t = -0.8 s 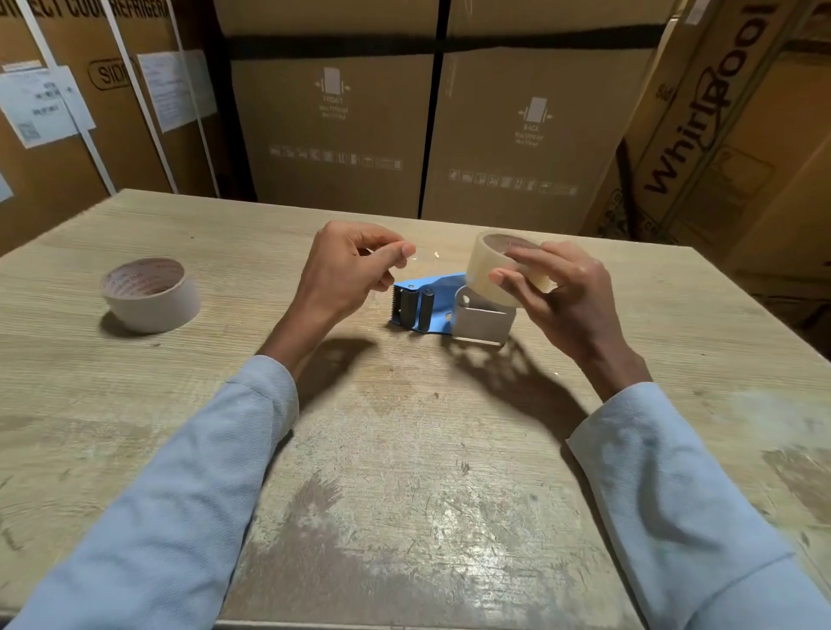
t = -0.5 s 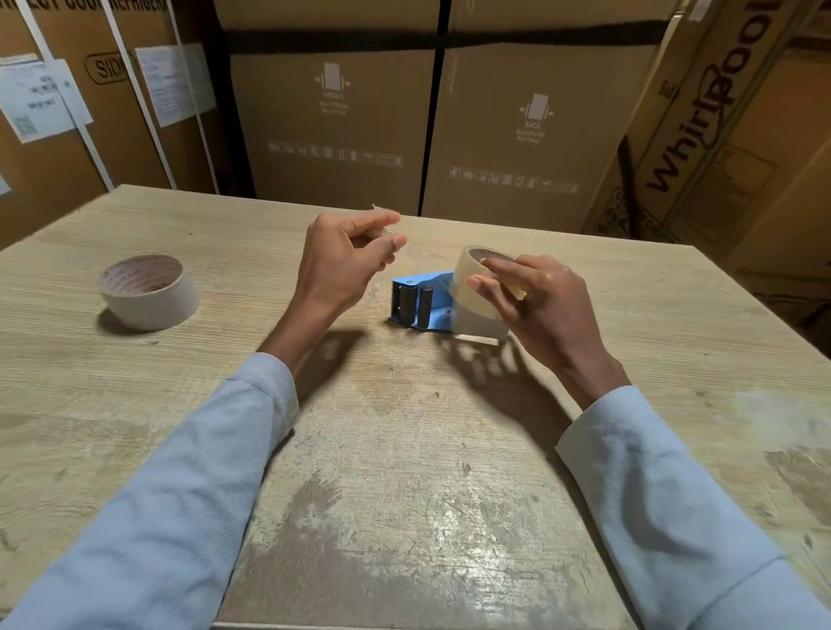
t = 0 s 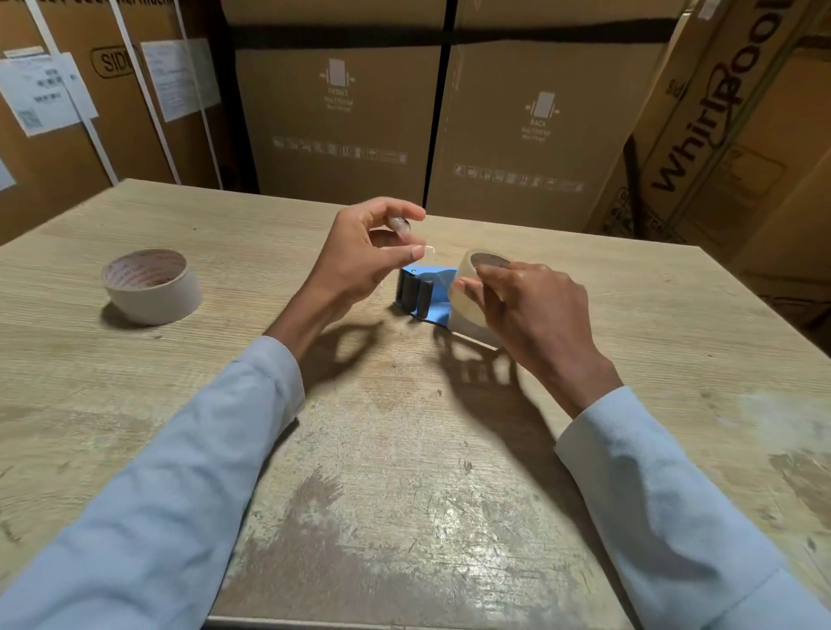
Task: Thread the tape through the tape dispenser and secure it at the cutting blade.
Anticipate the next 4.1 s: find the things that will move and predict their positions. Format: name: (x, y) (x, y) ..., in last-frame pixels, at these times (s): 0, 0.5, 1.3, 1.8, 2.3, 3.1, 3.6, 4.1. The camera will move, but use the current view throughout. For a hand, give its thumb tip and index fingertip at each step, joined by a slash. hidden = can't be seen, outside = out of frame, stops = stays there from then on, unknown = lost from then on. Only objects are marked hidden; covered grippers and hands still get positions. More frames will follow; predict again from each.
clear packing tape roll: (480, 286) (483, 282) (479, 292) (479, 303) (480, 306) stops
left hand: (421, 254)/(421, 218) (422, 271)/(432, 210) (441, 269)/(457, 215) (450, 279)/(473, 234) (438, 276)/(466, 241) (427, 273)/(444, 226) (419, 269)/(436, 222) (414, 264)/(437, 220)
right hand: (459, 277)/(478, 285) (474, 310)/(464, 269) (462, 325)/(468, 250) (469, 330)/(477, 257) (452, 331)/(482, 272) (456, 328)/(477, 271) (455, 324)/(472, 281) (455, 330)/(481, 275)

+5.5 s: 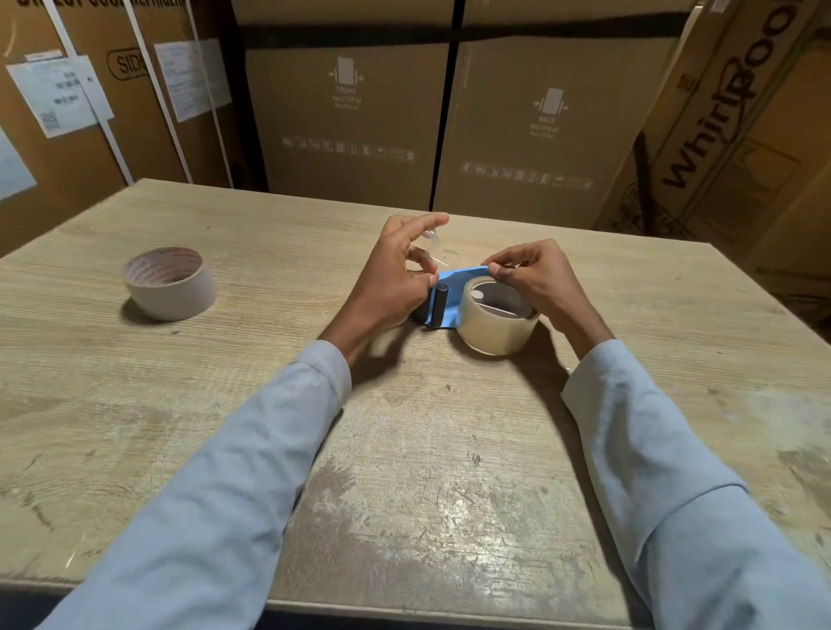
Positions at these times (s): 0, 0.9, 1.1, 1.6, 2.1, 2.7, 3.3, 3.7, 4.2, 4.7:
left hand: (429, 278)/(443, 218) (392, 295)/(391, 243) (385, 290)/(381, 246) (406, 295)/(399, 277) (395, 291)/(394, 275) (394, 288)/(405, 282) (408, 296)/(427, 291) (405, 282)/(418, 286) (399, 307)/(416, 287) (369, 280)/(385, 279)
right hand: (488, 263)/(484, 261) (490, 258)/(491, 257) (492, 259)/(491, 255) (492, 262)/(487, 258) (498, 262)/(489, 259) (492, 268)/(482, 266) (484, 263)/(473, 258) (487, 264)/(476, 265) (494, 270)/(483, 271) (507, 269)/(501, 271)

